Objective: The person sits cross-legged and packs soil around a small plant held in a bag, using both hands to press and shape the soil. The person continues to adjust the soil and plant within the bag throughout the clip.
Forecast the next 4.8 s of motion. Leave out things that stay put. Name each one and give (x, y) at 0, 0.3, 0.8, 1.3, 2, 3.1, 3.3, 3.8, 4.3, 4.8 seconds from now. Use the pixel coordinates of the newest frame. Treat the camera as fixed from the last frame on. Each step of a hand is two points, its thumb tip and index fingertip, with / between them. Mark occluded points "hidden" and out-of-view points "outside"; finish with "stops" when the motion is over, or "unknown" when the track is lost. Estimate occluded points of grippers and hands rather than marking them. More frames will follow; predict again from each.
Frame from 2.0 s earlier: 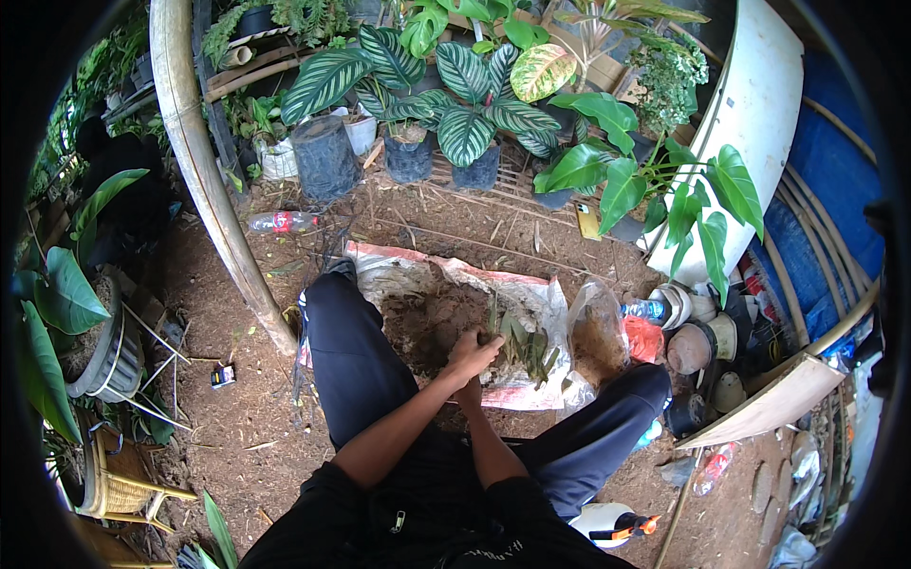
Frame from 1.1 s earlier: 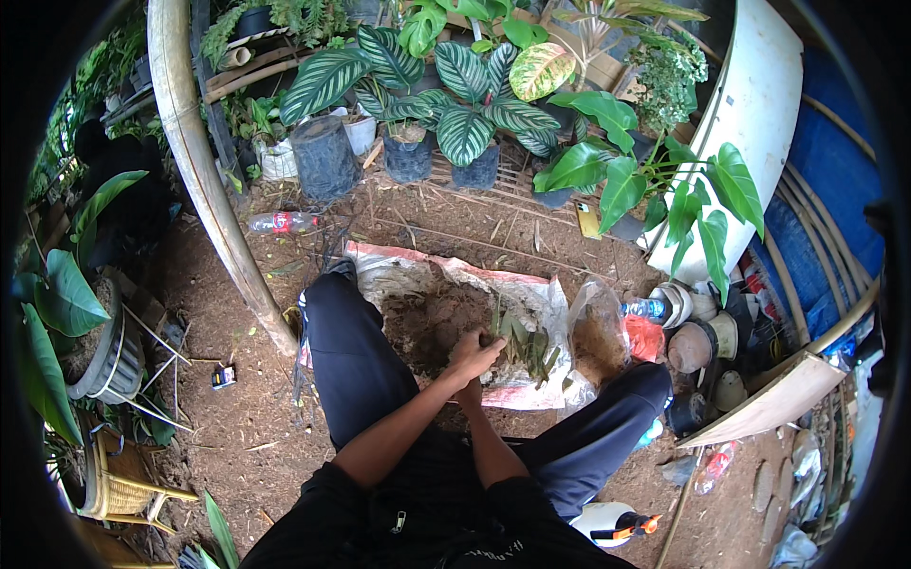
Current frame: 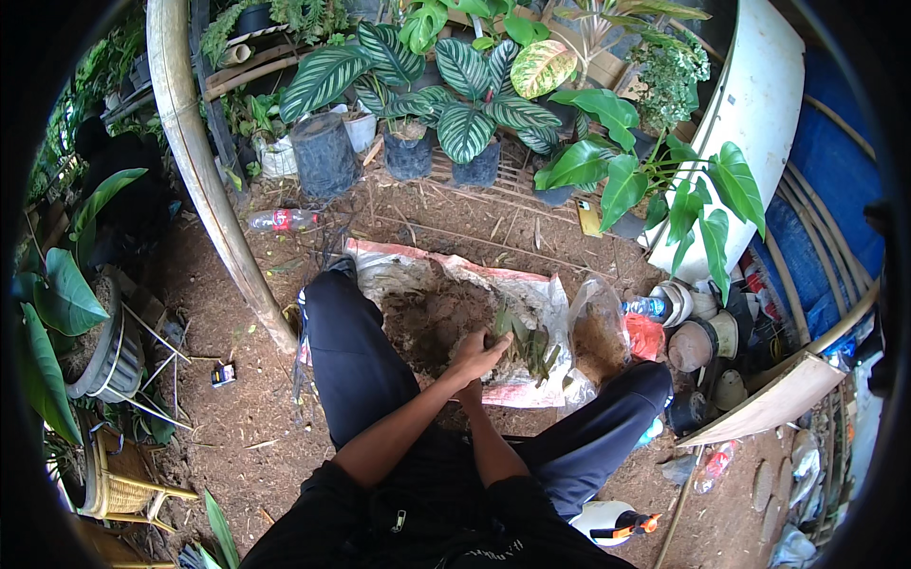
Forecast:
small green seedling with soil-packed base: (491, 339) (494, 342) (508, 381) (495, 342) (478, 332) (474, 328) (472, 329) (471, 326) (451, 325) (414, 331)
left hand: (510, 336)/(493, 344) (517, 344)/(493, 344) (520, 401)/(503, 381) (516, 334)/(500, 353) (477, 314)/(479, 327) (469, 314)/(475, 328) (467, 310)/(476, 325) (467, 312)/(477, 325) (439, 301)/(458, 320) (400, 308)/(417, 315)

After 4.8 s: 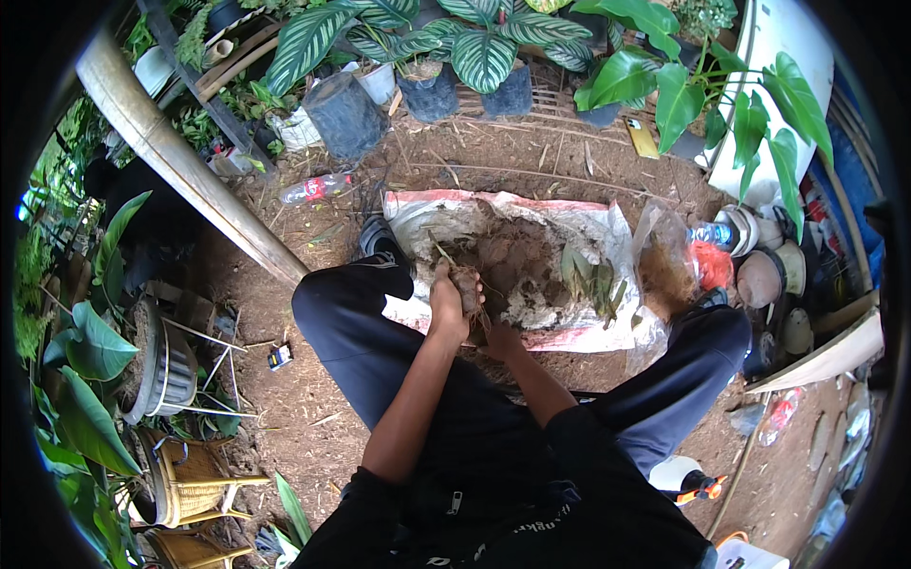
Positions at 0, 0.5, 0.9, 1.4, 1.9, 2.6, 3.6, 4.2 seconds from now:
small green seedling with soil-packed base: (464, 286) (476, 285) (478, 284) (483, 285) (489, 283) stops
left hand: (445, 263)/(465, 268) (456, 259)/(482, 272) (460, 261)/(482, 272) (463, 260)/(486, 272) (472, 261)/(491, 274) stops
right hand: (483, 352)/(484, 314) (498, 343)/(504, 326) (500, 329)/(510, 322) (534, 308)/(549, 303) (531, 317)/(559, 316) (534, 319)/(552, 331) (515, 329)/(545, 309) (512, 329)/(545, 309)

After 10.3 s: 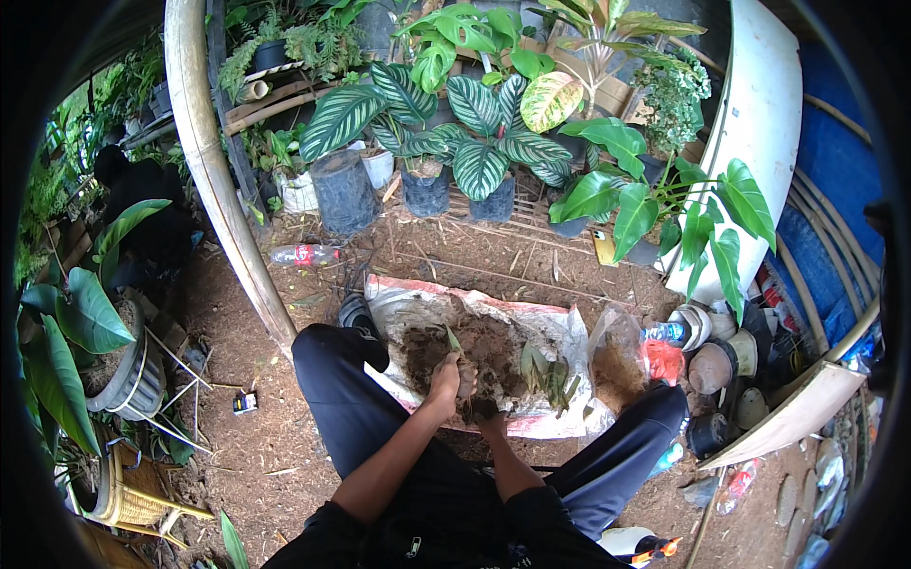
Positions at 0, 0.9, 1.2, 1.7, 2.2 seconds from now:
left hand: (455, 348)/(468, 365) (457, 350)/(469, 364) (459, 351)/(470, 364) (469, 356)/(474, 368) (483, 366)/(482, 374)

